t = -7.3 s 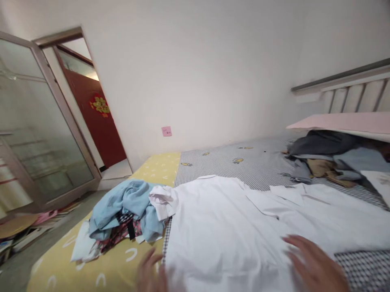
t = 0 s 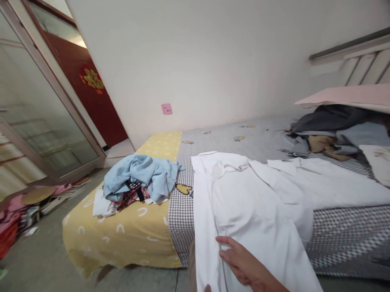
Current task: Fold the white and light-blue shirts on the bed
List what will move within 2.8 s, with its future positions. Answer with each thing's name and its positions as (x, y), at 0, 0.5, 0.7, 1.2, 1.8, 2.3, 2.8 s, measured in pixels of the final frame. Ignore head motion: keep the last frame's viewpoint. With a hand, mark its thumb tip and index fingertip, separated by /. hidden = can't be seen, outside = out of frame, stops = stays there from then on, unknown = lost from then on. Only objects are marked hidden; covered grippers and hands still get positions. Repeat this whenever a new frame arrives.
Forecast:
white long-sleeved shirt: (245, 221) (237, 204) (235, 199) (229, 197) (230, 197) (229, 187) (217, 171)

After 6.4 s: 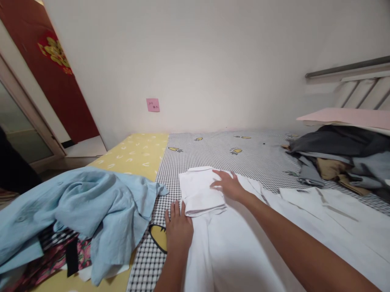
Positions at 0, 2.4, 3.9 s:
white long-sleeved shirt: (232, 243) outside (238, 261)
left hand: (184, 215)/(183, 202) outside unknown
right hand: (220, 185)/(212, 186) outside (300, 77)/(303, 80)

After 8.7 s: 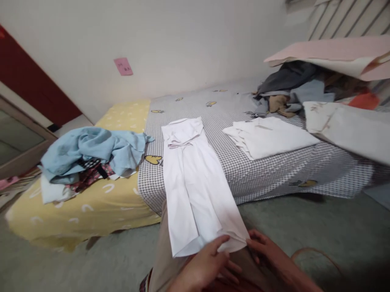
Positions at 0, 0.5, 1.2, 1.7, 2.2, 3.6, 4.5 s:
white long-sleeved shirt: (195, 178) (194, 176) (192, 175) (191, 179) (189, 176) (187, 176) (189, 162)
left hand: (230, 255)/(232, 241) (151, 228)/(158, 209) (183, 253)/(189, 228) (172, 243)/(176, 233) (175, 243)/(181, 237) (163, 242)/(164, 241) (167, 177)/(172, 180)
right hand: (244, 240)/(245, 242) (250, 217)/(245, 204) (225, 221)/(218, 216) (227, 226)/(217, 217) (228, 221)/(224, 224) (224, 223)/(218, 212) (212, 168)/(210, 171)

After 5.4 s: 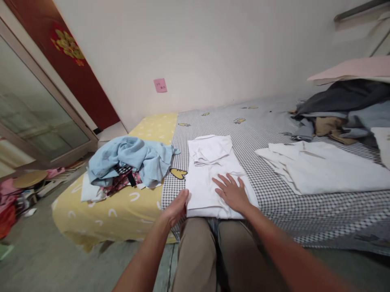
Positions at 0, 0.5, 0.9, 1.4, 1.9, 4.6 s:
left hand: (189, 188)/(195, 188) (185, 186)/(194, 188) (195, 194)/(187, 188) (178, 198)/(172, 188) (194, 184)/(195, 175) (184, 147)/(192, 155)
right hand: (216, 189)/(212, 179) (215, 187)/(215, 191) (216, 180)/(210, 172) (209, 183)/(206, 174) (215, 182)/(211, 175) (225, 146)/(224, 149)

